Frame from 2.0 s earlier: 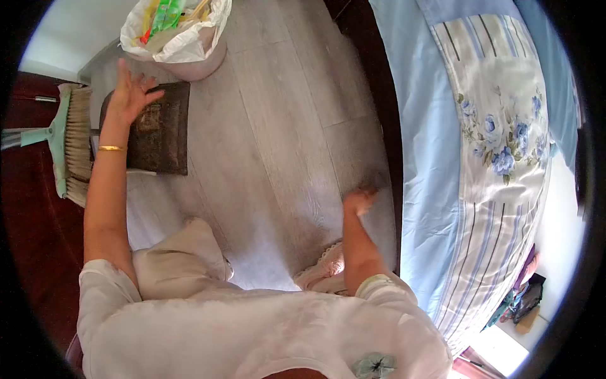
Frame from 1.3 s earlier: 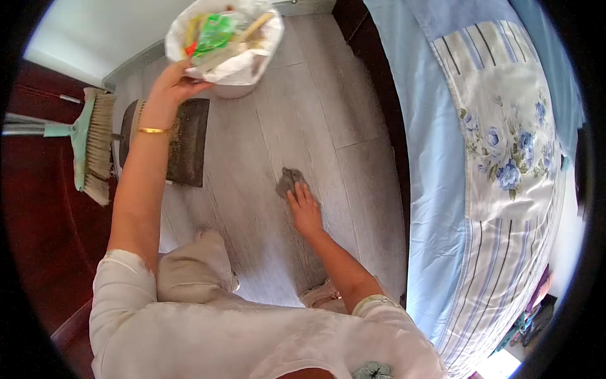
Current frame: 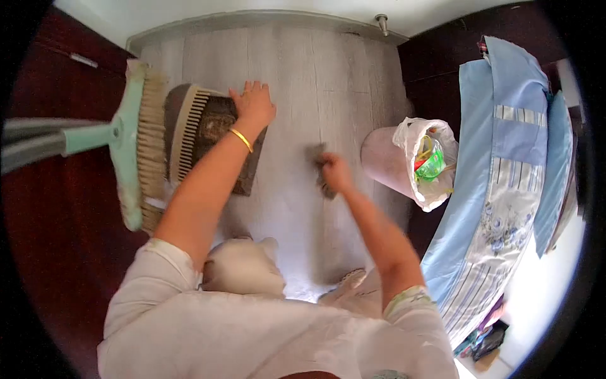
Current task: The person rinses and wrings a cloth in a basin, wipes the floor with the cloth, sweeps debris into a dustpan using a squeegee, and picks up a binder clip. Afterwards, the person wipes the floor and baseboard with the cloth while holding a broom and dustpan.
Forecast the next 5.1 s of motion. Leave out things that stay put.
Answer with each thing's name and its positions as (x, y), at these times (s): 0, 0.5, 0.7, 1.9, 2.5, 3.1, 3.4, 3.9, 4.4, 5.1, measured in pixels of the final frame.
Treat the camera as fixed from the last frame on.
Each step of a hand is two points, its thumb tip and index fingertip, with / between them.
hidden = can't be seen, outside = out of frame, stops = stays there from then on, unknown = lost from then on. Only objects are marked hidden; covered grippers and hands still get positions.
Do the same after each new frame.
gray cleaning cloth: (325, 171) (331, 91) (330, 75) (370, 29) (396, 39) (366, 44) (348, 39) (339, 20) (335, 23) (342, 18)
left hand: (270, 101)/(263, 83) (254, 120)/(249, 96) (256, 122)/(248, 96) (298, 122)/(285, 91) (295, 121)/(286, 92) (295, 118)/(286, 90) (290, 120)/(283, 94) stops
right hand: (327, 166)/(322, 156) (318, 112)/(324, 95) (333, 96)/(329, 80) (366, 38)/(375, 31) (384, 43)/(392, 41) (364, 45)/(369, 47) (350, 51)/(351, 44) (330, 27)/(334, 18) stops

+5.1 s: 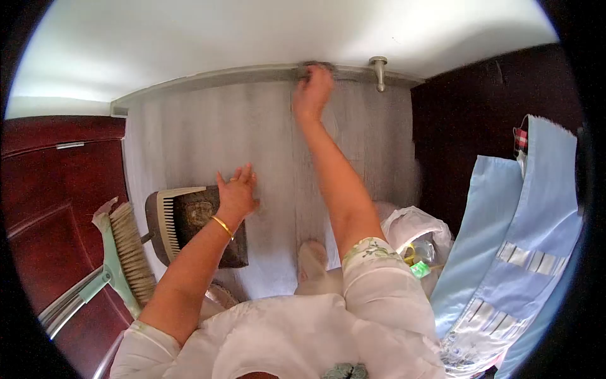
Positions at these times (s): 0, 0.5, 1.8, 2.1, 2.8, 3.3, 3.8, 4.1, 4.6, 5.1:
gray cleaning cloth: (315, 70) (302, 68) (320, 83) (274, 83) (258, 99) (305, 87) (305, 86) (238, 118) (258, 70) (375, 85)
right hand: (303, 82)/(309, 68) (299, 76)/(306, 64) (310, 86)/(324, 84) (265, 103)/(271, 96) (267, 124)/(266, 117) (301, 105)/(301, 97) (302, 96)/(309, 88) (253, 125)/(249, 115) (256, 85)/(259, 76) (376, 94)/(388, 85)

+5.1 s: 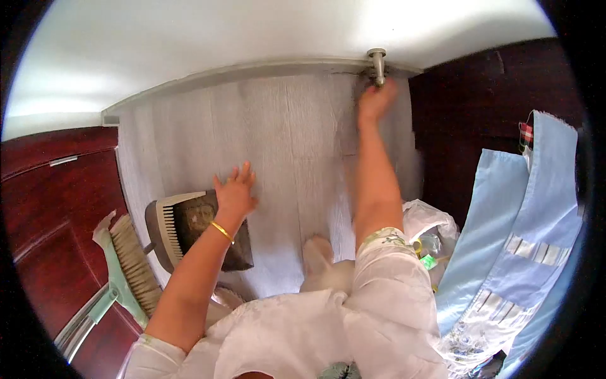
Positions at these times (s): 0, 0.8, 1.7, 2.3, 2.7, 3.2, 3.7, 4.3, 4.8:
gray cleaning cloth: (373, 78) (411, 80) (295, 90) (250, 134) (283, 89) (297, 95) (291, 126) (275, 132) (221, 205)
green broom and brown dustpan set: (163, 247) (163, 247) (163, 247) (163, 247) (163, 247) (164, 254) (132, 281) (114, 249) (141, 273)
left hand: (252, 199)/(251, 176) (254, 201)/(252, 176) (252, 201)/(251, 176) (263, 260)/(253, 231) unknown
right hand: (375, 87)/(387, 77) (408, 95)/(412, 85) (307, 106)/(304, 96) (260, 146)/(258, 138) (286, 100)/(290, 95) (291, 109)/(299, 99) (302, 144)/(294, 129) (286, 145)/(281, 129) (234, 207)/(227, 203)

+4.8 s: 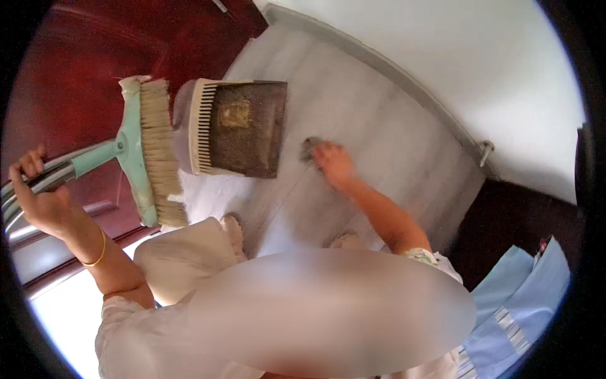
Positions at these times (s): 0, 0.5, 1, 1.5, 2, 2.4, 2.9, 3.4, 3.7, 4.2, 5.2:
gray cleaning cloth: (312, 150) (296, 118) (360, 66) (351, 59) (268, 1) (304, 15) (422, 96) (344, 45) (291, 33) (366, 65) (274, 23)
green broom and brown dustpan set: (187, 139) (190, 159) (193, 161) (191, 157) (190, 158) (196, 165) (191, 157) (191, 159) (192, 164) (190, 156) (189, 157)
left hand: (19, 172)/(27, 173) (41, 186)/(50, 161) (50, 160)/(55, 157) (54, 143)/(58, 152) (52, 151)/(56, 142) (56, 181)/(59, 165) (55, 157)/(59, 157) (53, 157)/(59, 159) (54, 168)/(60, 171) (50, 147)/(58, 151) (51, 149)/(57, 155)
right hand: (322, 159)/(317, 152) (303, 130)/(299, 120) (350, 69)/(356, 65) (350, 69)/(357, 59) (273, 13)/(267, 5) (308, 26)/(305, 17) (424, 108)/(429, 92) (350, 48)/(371, 65) (289, 31)/(305, 26) (375, 72)/(374, 63) (277, 31)/(276, 23)

